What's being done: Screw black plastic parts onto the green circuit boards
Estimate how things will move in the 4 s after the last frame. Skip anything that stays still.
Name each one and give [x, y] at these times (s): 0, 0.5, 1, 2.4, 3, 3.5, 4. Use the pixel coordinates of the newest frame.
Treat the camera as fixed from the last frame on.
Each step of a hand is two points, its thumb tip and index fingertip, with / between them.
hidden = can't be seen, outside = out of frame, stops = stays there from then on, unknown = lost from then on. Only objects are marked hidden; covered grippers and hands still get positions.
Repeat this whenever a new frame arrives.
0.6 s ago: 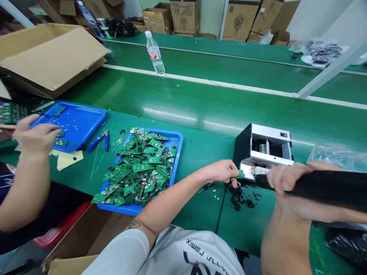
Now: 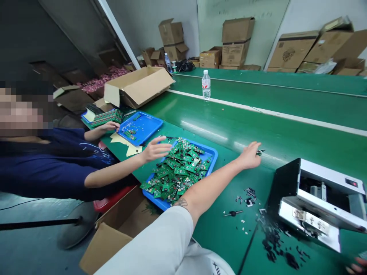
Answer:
green circuit board: hidden hidden hidden [236, 197] [239, 203] [242, 206] [258, 202]
small black plastic part: hidden hidden hidden [245, 200] [249, 209] [253, 213] [267, 209]
left hand: [258, 157]/[261, 144] [198, 171]/[200, 164] [202, 172]/[205, 166] [242, 198]/[238, 195] [247, 205]/[246, 204] [251, 210]/[248, 208] [266, 208]/[262, 205]

